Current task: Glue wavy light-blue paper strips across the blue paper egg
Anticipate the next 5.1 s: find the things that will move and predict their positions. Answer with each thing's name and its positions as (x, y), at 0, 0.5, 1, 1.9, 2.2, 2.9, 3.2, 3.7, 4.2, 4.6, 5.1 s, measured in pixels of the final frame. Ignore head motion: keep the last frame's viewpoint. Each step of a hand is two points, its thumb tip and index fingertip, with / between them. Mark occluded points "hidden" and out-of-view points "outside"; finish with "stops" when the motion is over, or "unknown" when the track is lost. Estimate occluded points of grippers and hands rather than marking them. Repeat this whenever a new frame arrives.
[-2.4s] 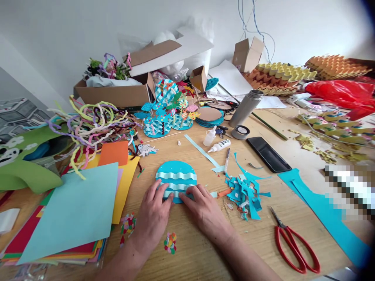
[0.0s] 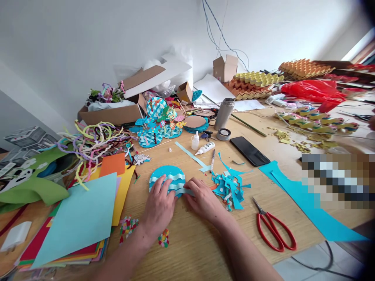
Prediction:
right hand: (188, 193)/(184, 191) (185, 194)/(180, 194) (183, 195)/(178, 197) (183, 197)/(179, 198) (183, 198)/(180, 200) (184, 197)/(178, 198) (184, 197)/(178, 200) (185, 196)/(179, 199) (183, 199)/(179, 200) (181, 200)/(178, 202) (182, 194)/(182, 197)

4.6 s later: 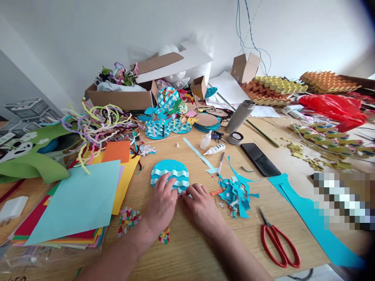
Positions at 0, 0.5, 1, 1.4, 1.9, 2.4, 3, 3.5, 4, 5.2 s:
right hand: (185, 199)/(182, 200) (188, 193)/(187, 196) (189, 190)/(188, 195) (188, 193)/(187, 195) (190, 196)/(190, 198) (191, 192)/(189, 195) (189, 193)/(189, 196) (190, 191)/(188, 194) (187, 192)/(188, 193) (185, 189)/(188, 188)

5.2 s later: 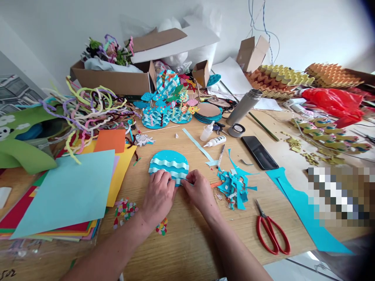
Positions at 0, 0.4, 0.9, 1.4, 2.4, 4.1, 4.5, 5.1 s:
blue paper egg: (169, 169) (169, 169) (169, 169) (169, 169) (169, 169) (156, 159) (161, 169) (166, 175)
wavy light-blue paper strip: (177, 182) (177, 181) (167, 178) (167, 178) (166, 179) (160, 170) (166, 183) (173, 190)
left hand: (175, 185)/(174, 187) (174, 186)/(175, 185) (178, 189)/(178, 193) (177, 190)/(180, 191) (176, 191)/(180, 191) (136, 155)/(139, 155) unknown
right hand: (184, 181)/(186, 180) (184, 182)/(187, 180) (184, 181)/(187, 179) (184, 181)/(187, 179) (185, 180)/(188, 178) (206, 161)/(200, 168) (182, 173)/(183, 181) (187, 176)/(190, 184)

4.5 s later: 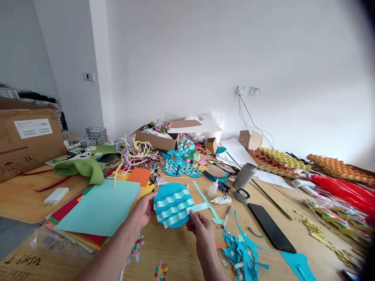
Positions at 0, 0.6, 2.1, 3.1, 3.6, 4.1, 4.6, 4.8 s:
blue paper egg: (173, 205) (177, 212) (171, 217) (179, 231) stops
wavy light-blue paper strip: (176, 218) (181, 225) (183, 217) (186, 219) stops
right hand: (191, 210)/(190, 223) (194, 212)/(195, 226) (211, 206)/(193, 207) (220, 205)/(205, 196) (232, 210)/(218, 206) (244, 216)/(232, 212) (247, 213)/(237, 210) (208, 190)/(205, 193)

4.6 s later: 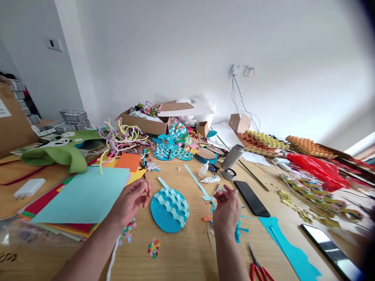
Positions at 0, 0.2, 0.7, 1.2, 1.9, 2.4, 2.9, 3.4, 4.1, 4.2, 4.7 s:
light-blue paper strip: (196, 181) (196, 181) (197, 169) (198, 160) (207, 229) (208, 215) (190, 223) (184, 214) (181, 217) stops
left hand: (150, 184)/(147, 193) (149, 183)/(148, 201) (135, 172)/(147, 184) (146, 178)/(150, 185) (151, 183)/(149, 187) (151, 185)/(149, 189) (163, 194)/(164, 198) (160, 205)/(157, 209) (157, 209)/(153, 214) stops
right hand: (235, 189)/(226, 187) (199, 170)/(196, 174) unknown

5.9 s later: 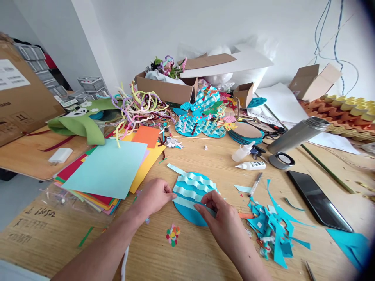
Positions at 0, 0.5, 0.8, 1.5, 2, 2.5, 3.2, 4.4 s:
left hand: (176, 195)/(171, 199) (174, 195)/(171, 198) (175, 192)/(169, 198) (160, 200)/(178, 198) (163, 207)/(174, 205) (178, 206)/(180, 204) (178, 201)/(180, 205) (178, 198)/(179, 205)
right hand: (197, 203)/(202, 207) (197, 201)/(202, 206) (197, 202)/(202, 206) (198, 202)/(200, 205) (197, 204)/(198, 208) (197, 203)/(198, 203) (201, 209)/(189, 205) (193, 215)/(193, 207)

